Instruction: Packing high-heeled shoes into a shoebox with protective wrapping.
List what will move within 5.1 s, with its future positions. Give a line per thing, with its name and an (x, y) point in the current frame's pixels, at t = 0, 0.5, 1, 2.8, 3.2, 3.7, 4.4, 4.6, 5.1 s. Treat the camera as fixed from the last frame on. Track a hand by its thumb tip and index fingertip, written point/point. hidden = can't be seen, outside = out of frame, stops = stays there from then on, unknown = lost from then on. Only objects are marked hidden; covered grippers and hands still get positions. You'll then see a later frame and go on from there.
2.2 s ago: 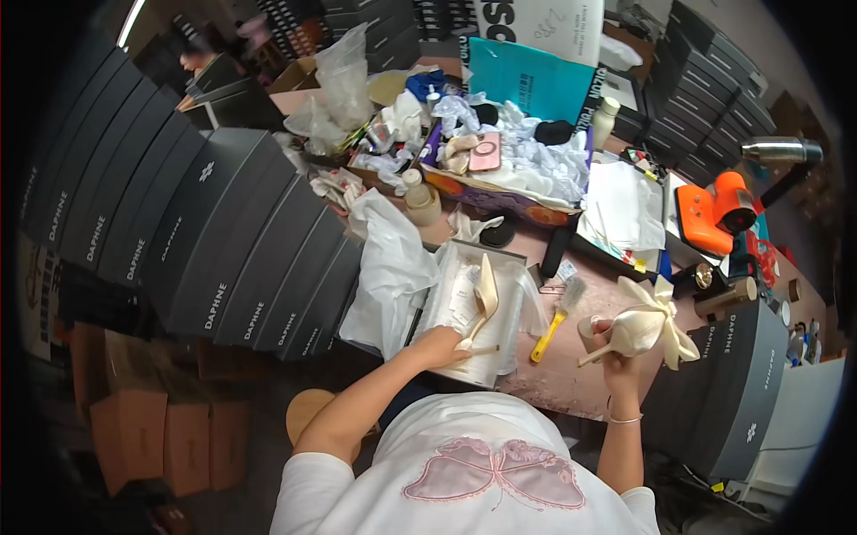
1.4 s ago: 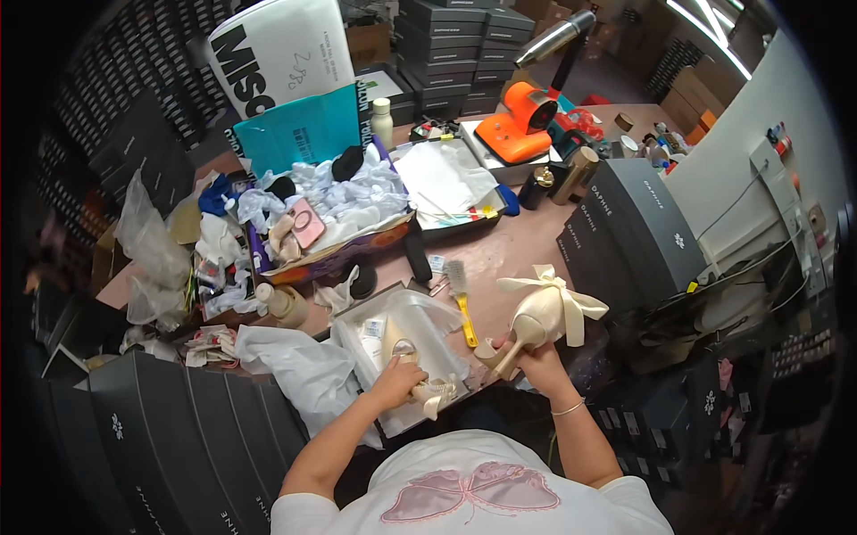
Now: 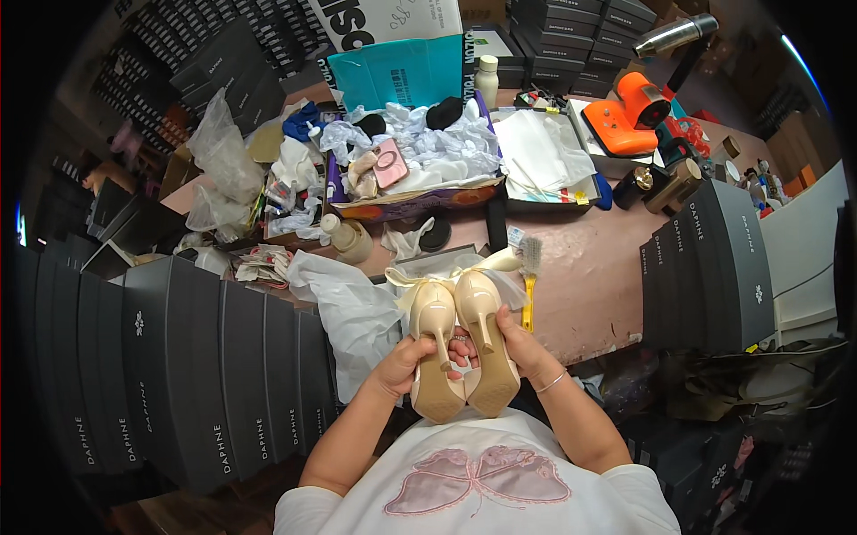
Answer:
cream high-heeled shoe with bow: (435, 341) (450, 331) (497, 339) (486, 399) (356, 401) (466, 356) hidden hidden hidden
cream high-heeled shoe with bow: (485, 334) (575, 282) (578, 295) (578, 295) (578, 295) (578, 295) (578, 295) (578, 295) (554, 279)
translucent white shoe bag: (358, 328) (358, 328) (356, 335) (479, 412) (367, 390) (451, 356) (411, 345) (412, 338) hidden
left hand: (435, 339)/(463, 332) (449, 369)/(456, 351) (361, 290)/(345, 277) (462, 460)/(474, 430) (377, 406)/(379, 389) (413, 341)/(412, 343) (457, 389)/(456, 385) (435, 362)/(435, 353) (488, 341)/(477, 314)
right hand: (501, 306)/(464, 331) (563, 286)/(573, 270) (509, 389)/(498, 355) (485, 440)/(467, 418) (437, 461)/(421, 437) (459, 373)/(455, 360) (436, 364)/(438, 351) (502, 333)/(508, 301) (542, 331)/(534, 322)

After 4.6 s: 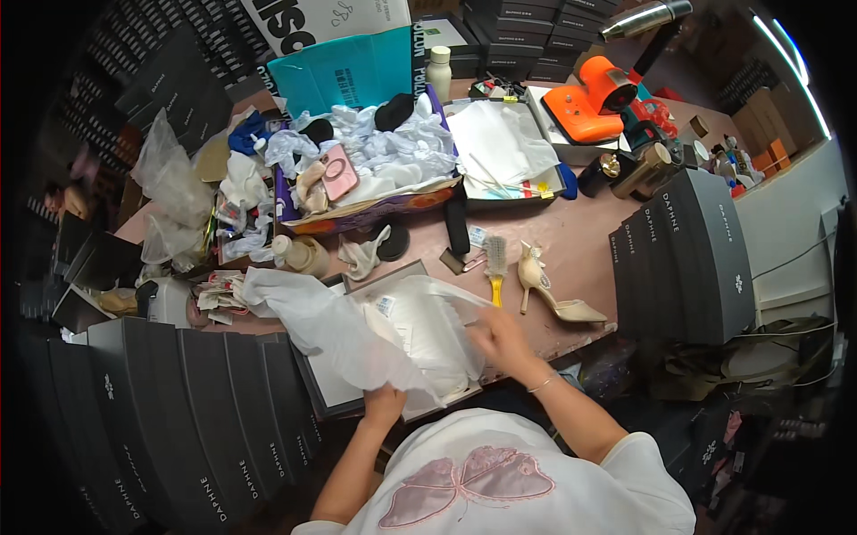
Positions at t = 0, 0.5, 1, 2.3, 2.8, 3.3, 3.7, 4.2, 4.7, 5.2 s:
cream high-heeled shoe with bow: (548, 292) (526, 286) (440, 369) (412, 405) (431, 383) (418, 367) (422, 383) (352, 398) (406, 320) (425, 329)
translucent white shoe bag: (295, 301) (295, 301) (295, 301) (364, 384) (355, 394) (410, 371) (415, 366) (346, 382) (413, 317) (421, 327)
left hand: (408, 376)/(407, 367) (461, 357)/(447, 328) (430, 409)/(427, 396) (350, 408)/(341, 407) (335, 403)/(330, 389) (486, 439)/(498, 430) (482, 451)/(492, 442) (351, 434)/(320, 407) (422, 323)/(397, 311) (453, 357)/(416, 328)
right hand: (474, 340)/(478, 307) (517, 341)/(507, 331) (442, 363)/(422, 353) (438, 380)/(422, 374) (492, 367)/(460, 365) (454, 429)/(446, 397) (442, 428)/(428, 394) (443, 469)/(420, 444) (430, 366)/(431, 329) (464, 306)/(463, 307)

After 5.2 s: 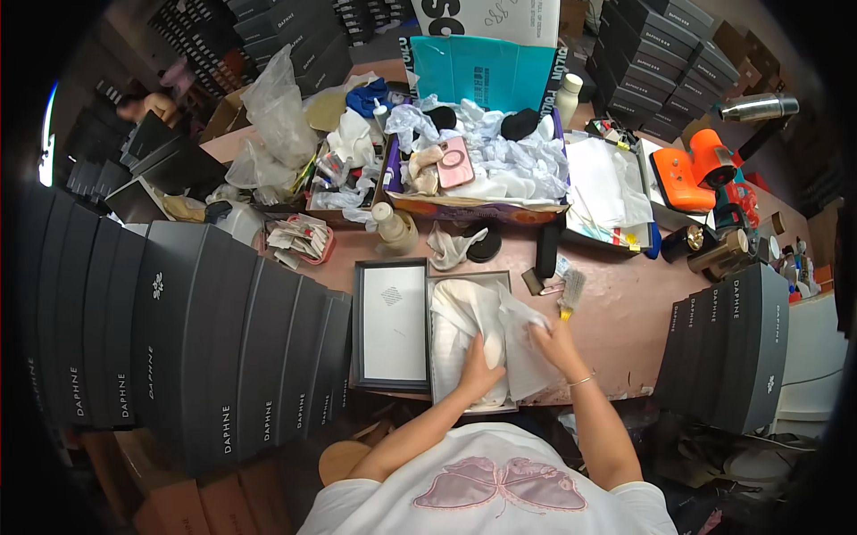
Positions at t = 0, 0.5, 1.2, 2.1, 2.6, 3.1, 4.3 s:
gray shoebox base with paper lining: (473, 342) (473, 342) (481, 351) (801, 412) (775, 373) (781, 349) (781, 349)
gray DAPHNE shoebox lid: (392, 324) (393, 326) (479, 342) hidden (796, 358) (804, 349) (804, 349)
gray DAPHNE shoebox lid: (158, 334) (158, 334) (158, 334) (158, 334) (158, 334) (158, 334) (475, 370)
gray shoebox base with paper lining: (214, 348) (214, 348) (214, 348) (214, 348) (214, 348) (214, 348) (476, 377)
left hand: (501, 369)/(477, 331) (431, 368)/(420, 352) (458, 378)/(439, 348) (774, 399)/(764, 339) (756, 319)/(742, 317) (568, 375)/(568, 365) (434, 406)/(440, 397)
right hand: (531, 325)/(528, 326) (490, 354)/(506, 315) (512, 340)/(526, 335) unknown

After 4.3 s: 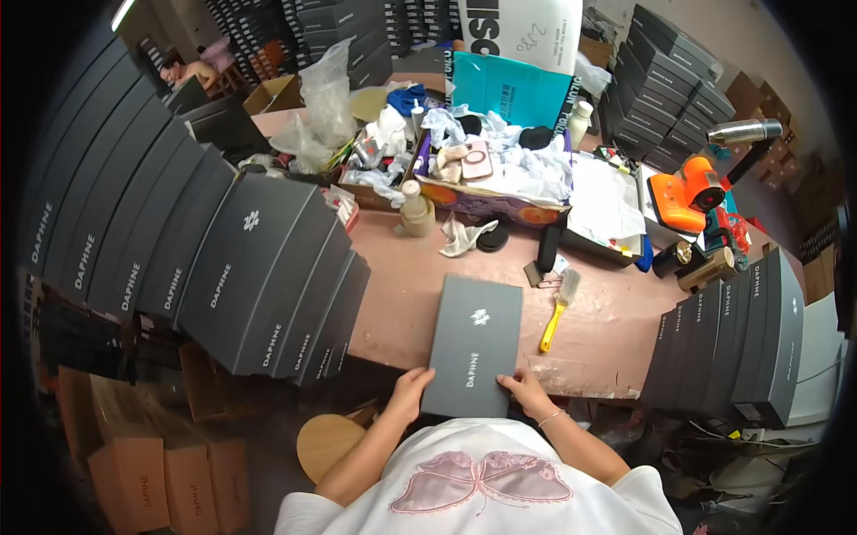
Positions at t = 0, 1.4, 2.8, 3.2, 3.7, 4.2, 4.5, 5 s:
gray DAPHNE shoebox lid: (474, 345) (380, 314) stops
gray shoebox base with paper lining: (474, 353) (468, 327) (476, 327) (482, 325) (476, 322) (477, 315) stops
cream high-heeled shoe with bow: hidden hidden (458, 309) (464, 322) (465, 316) (454, 303) (440, 323) (431, 342)
translucent white shoe bag: hidden hidden (458, 303) (464, 318) (465, 314) (457, 295) (443, 312) (425, 341)
left hand: (432, 372)/(438, 368) (459, 374)/(465, 359) (424, 339)/(423, 330) (438, 328)/(432, 314) (445, 324)/(431, 311) (455, 346)/(447, 317) (422, 320)/(427, 311) (396, 315)/(419, 309)
right hand: (498, 381)/(503, 376) (476, 392)/(473, 388) (442, 363)/(443, 339) (517, 349)/(522, 337) (499, 336)/(522, 312) (447, 320)/(455, 315) (466, 310)/(477, 281) (482, 347)/(486, 311)

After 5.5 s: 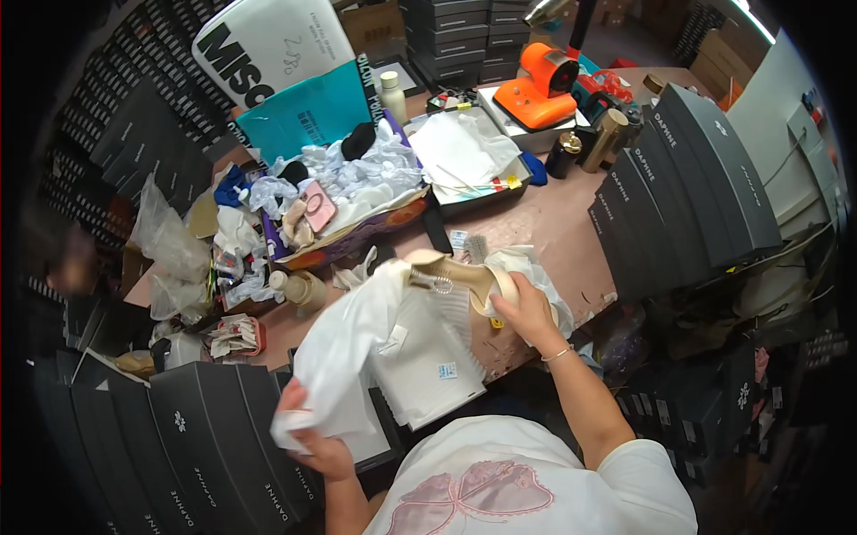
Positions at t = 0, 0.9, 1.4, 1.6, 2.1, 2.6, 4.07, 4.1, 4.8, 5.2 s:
cream high-heeled shoe with bow: (458, 278) (397, 403) (406, 395) (396, 395) (392, 404) (403, 405) (389, 416) (391, 416) (389, 424) (398, 406)
translucent white shoe bag: (341, 354) (316, 374) (316, 374) (316, 374) (316, 374) (316, 374) (316, 374) (316, 374) (316, 374) (367, 334)
white paper stuffing wad: hidden hidden (390, 385) (380, 387) (408, 354) (405, 343) (405, 343) (405, 343) (405, 343) hidden
white toe insert: hidden hidden hidden hidden (378, 391) hidden (399, 312) (399, 312) (399, 312) (393, 339)
left hand: (291, 428)/(301, 394) (387, 400)/(411, 401) (409, 401)/(410, 386) (407, 403)/(410, 392) (383, 409)/(392, 395) (369, 406)/(393, 389) (334, 378)/(343, 367) (335, 379)/(345, 366) (332, 386)/(347, 363) (362, 409)/(398, 387)
right hand: (495, 299)/(506, 275) (397, 382)/(389, 376) (418, 390)/(415, 381) (401, 395)/(388, 373) (407, 373)/(403, 351) (392, 398)/(390, 393) (346, 427)/(338, 404) (349, 431)/(341, 405) (401, 419)/(401, 419) (406, 303)/(410, 301)

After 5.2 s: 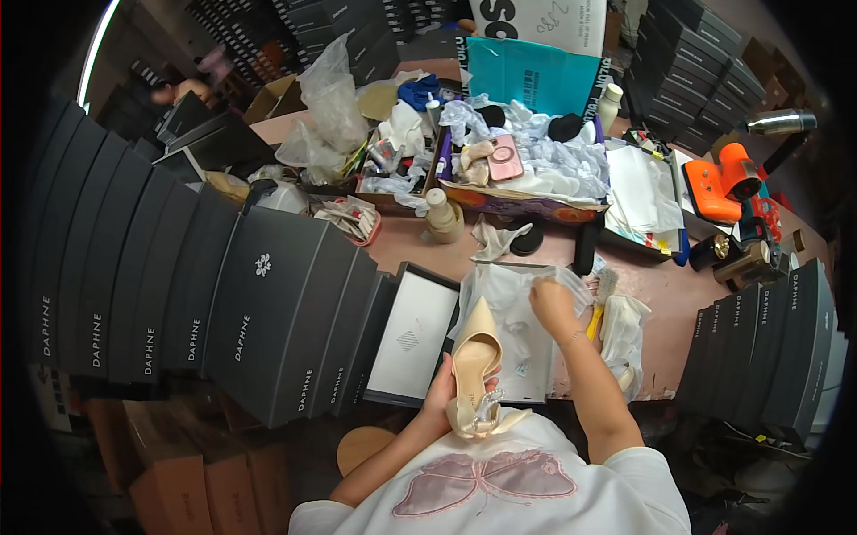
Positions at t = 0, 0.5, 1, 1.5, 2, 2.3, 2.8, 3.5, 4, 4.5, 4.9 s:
cream high-heeled shoe with bow: (475, 370) (462, 359) (453, 371) (474, 384) (493, 390) (491, 385) (440, 375) (475, 372) (462, 366) (468, 363) (491, 363)
white toe insert: (507, 312) (481, 333) (455, 352) hidden hidden hidden hidden hidden hidden (505, 303) (491, 339)
left hand: (443, 353)/(486, 355) (436, 344)/(477, 344) (448, 364)/(471, 367) (486, 372)/(492, 379) (520, 388)/(517, 375) (512, 374)/(512, 357) (448, 353)/(455, 353) (456, 349)/(476, 352) (457, 350)/(473, 357) (453, 345)/(470, 347) (478, 349)/(484, 343)
right hand: (533, 290)/(537, 291) (563, 322)/(564, 314) (519, 337)/(522, 331) (497, 321)/(482, 297) (519, 338)/(510, 327) (523, 329)/(508, 320) (551, 303)/(558, 285) (488, 362)/(481, 347) (504, 353)/(501, 334) (512, 319)/(515, 306) (490, 370)/(492, 356)

